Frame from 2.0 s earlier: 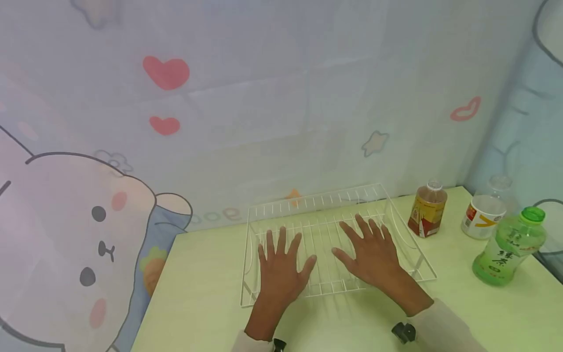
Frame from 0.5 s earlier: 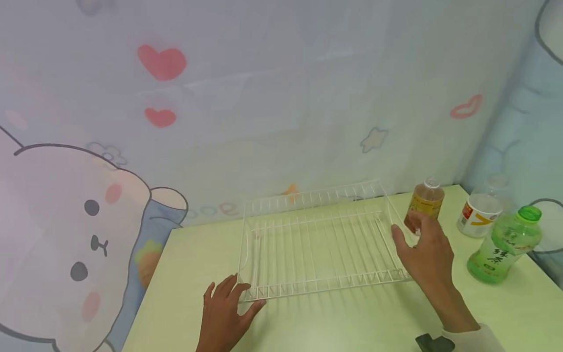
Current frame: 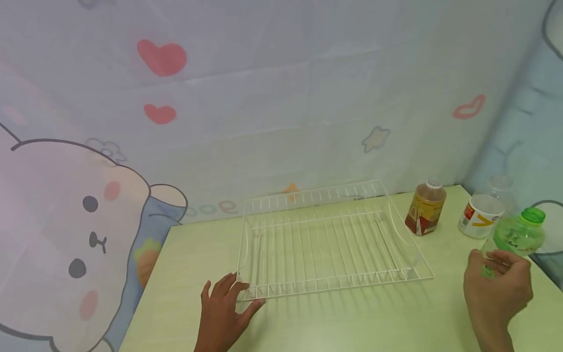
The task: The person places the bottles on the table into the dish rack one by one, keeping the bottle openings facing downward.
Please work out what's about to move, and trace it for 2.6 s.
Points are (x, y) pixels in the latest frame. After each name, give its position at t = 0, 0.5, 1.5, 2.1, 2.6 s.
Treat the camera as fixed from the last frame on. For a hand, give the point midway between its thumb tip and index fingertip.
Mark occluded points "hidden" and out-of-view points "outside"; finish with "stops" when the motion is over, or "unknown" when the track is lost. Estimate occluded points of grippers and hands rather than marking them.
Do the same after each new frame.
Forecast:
green tea bottle: (514, 243) (514, 243) (505, 231) (468, 200) (421, 208)
left hand: (256, 288) (255, 288) (254, 289) (254, 288) (265, 264)
right hand: (473, 245) (515, 262) (486, 242) (461, 219) (423, 222)

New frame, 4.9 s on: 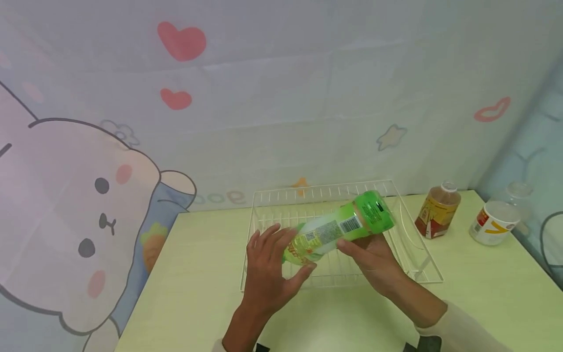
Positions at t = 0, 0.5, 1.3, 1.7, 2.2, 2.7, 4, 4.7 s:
green tea bottle: (337, 230) (321, 219) (293, 201) (284, 198) (277, 203) (275, 207) stops
left hand: (301, 243) (278, 251) (257, 285) stops
right hand: (334, 222) (320, 209) (293, 192) (282, 190) (275, 193) (273, 198) (282, 199) (327, 177)

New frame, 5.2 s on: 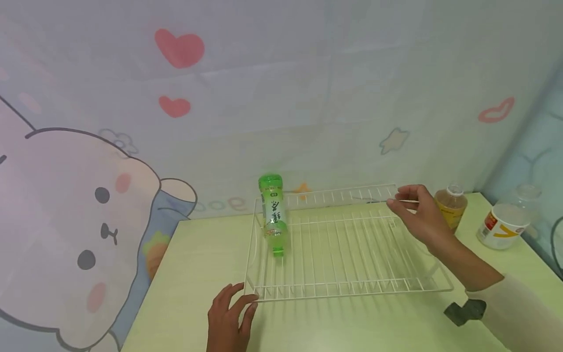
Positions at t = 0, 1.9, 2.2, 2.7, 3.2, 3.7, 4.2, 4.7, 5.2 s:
bottle with red and gold label: (449, 210) (449, 210) (449, 210) (443, 214) (446, 214) (448, 211) (451, 205) (442, 195) (416, 196)
left hand: (257, 294) (256, 293) (257, 293) (256, 294) (256, 294) (255, 293) (255, 292) (255, 288) (254, 282)
right hand: (384, 196) (441, 228) (436, 223) (434, 221) (436, 221) (440, 219) (442, 212) (433, 202) (416, 201)

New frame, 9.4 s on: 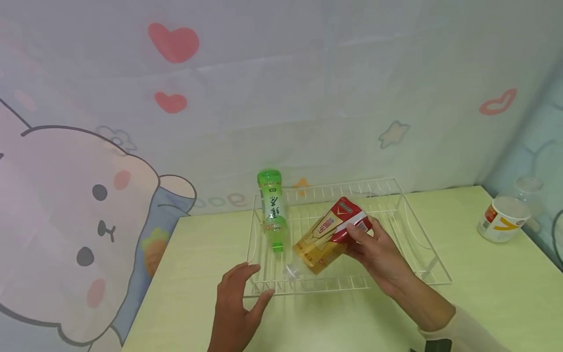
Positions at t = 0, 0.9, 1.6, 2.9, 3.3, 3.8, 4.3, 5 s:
bottle with red and gold label: (329, 238) (337, 230) (335, 226) (314, 211) stops
left hand: (267, 273) (252, 292) stops
right hand: (344, 218) (349, 211) (339, 205) (311, 190) (309, 193) (313, 193) (325, 182) (375, 170)

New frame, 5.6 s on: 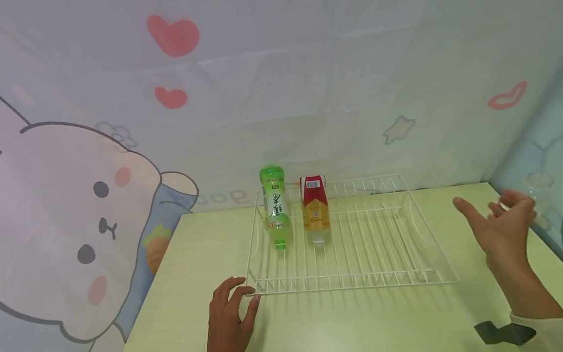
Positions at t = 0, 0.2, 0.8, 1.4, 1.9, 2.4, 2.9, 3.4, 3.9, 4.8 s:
clear bottle with white label: (526, 200) (526, 200) (526, 200) (518, 206) (509, 188) (496, 170) (466, 172) (405, 185) (379, 207) (351, 251)
left hand: (256, 287) (255, 288) (254, 288) (254, 288) (251, 282) (249, 277) (257, 270) (275, 267) (294, 265) (309, 265)
right hand: (465, 190) (512, 191) (506, 210) (500, 217) (494, 203) (485, 185) (461, 182) (416, 192) (393, 209) (368, 242)

